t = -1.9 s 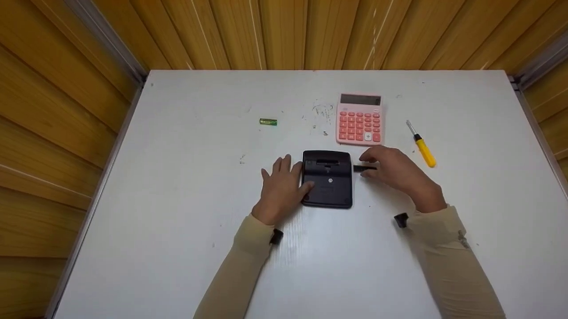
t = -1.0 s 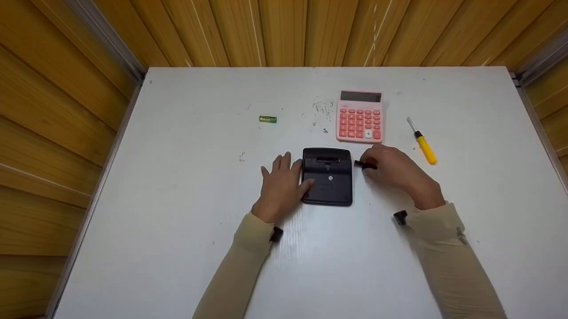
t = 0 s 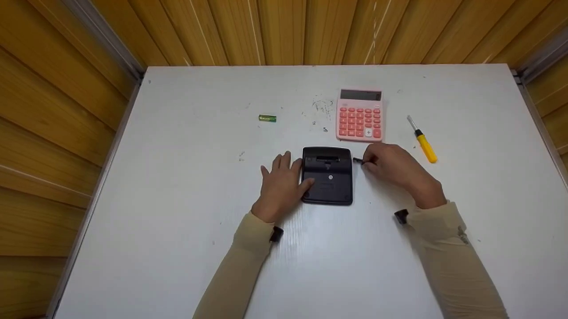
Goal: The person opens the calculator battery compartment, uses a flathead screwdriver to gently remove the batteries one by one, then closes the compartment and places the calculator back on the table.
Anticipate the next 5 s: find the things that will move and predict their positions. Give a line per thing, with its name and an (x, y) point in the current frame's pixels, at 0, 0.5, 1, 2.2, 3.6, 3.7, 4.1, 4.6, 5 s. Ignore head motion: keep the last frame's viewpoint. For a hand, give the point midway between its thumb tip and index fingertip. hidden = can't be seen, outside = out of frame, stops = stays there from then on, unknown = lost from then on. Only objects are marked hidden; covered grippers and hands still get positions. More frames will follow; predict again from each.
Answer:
black battery cover: (361, 161) (362, 154) (357, 152) (326, 160) stops
right hand: (370, 166) (370, 163) (365, 161) (336, 166) stops

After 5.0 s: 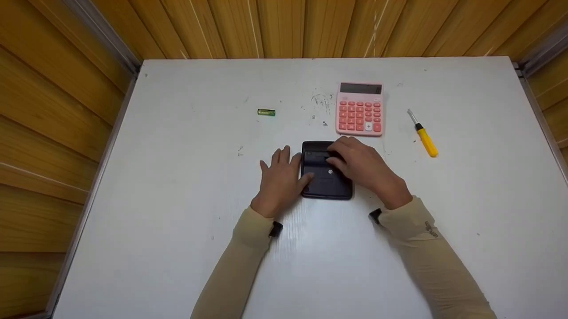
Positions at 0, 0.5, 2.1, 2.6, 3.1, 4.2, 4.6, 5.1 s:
right hand: (333, 158) (332, 158) (332, 158) (334, 159) (351, 160) (354, 170) stops

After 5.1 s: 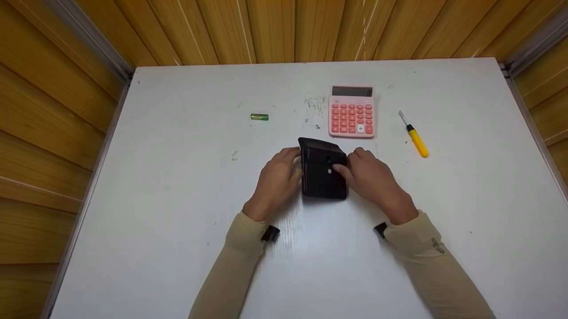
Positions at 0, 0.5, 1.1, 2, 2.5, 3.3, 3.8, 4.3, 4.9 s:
black calculator: (324, 169) (325, 169) (326, 168) (330, 168) (331, 165) (332, 165) (332, 163) (335, 163) (337, 165)
left hand: (305, 161) (308, 161) (316, 159) (327, 169) (331, 175) unknown
right hand: (347, 169) (340, 162) (338, 159) (338, 157) (340, 153) (342, 151) (349, 147) (356, 146) (365, 156)

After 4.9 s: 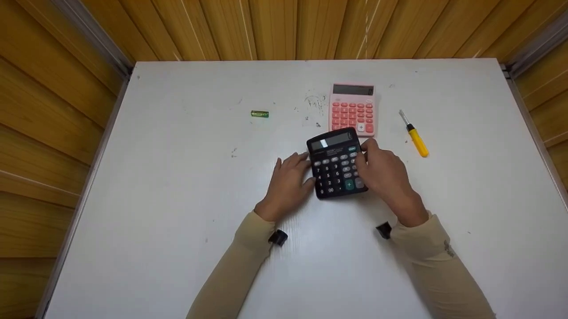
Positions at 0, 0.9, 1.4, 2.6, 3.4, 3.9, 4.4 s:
black calculator: (337, 163) (336, 165) (335, 167) (332, 169) (320, 168) (306, 167) (284, 166)
left hand: (318, 171) (316, 171) (314, 170) (312, 168) (301, 166) (286, 165) (263, 164)
right hand: (365, 155) (368, 157) (366, 161) (364, 168) (352, 166) (337, 166) (313, 163)

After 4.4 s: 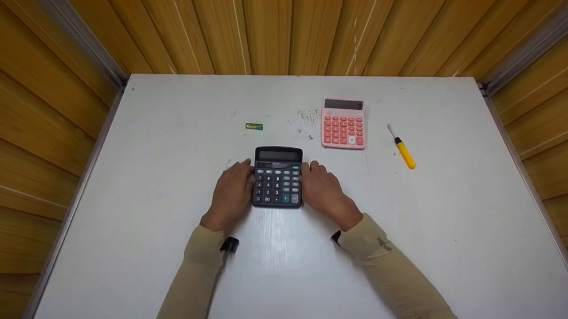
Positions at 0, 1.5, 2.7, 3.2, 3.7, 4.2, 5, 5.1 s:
black calculator: (278, 177) (226, 168) (202, 148) (199, 139) (197, 133) (198, 127) stops
left hand: (257, 175) (206, 168) (181, 151) (179, 140) (177, 136) (177, 133) (173, 135) (175, 138)
right hand: (307, 174) (256, 169) (230, 150) (227, 142) (224, 135) (226, 133) (226, 137) (228, 139)

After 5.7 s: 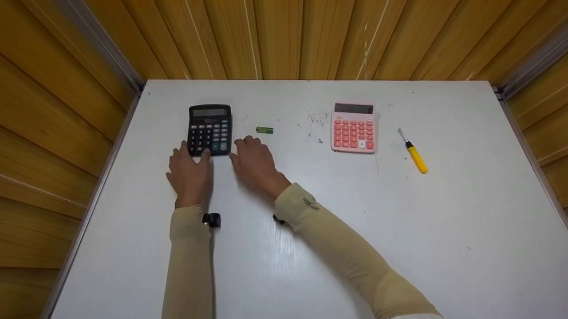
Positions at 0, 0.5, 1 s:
left hand: (199, 149) (211, 141) (245, 135)
right hand: (239, 151) (255, 145) (283, 138)

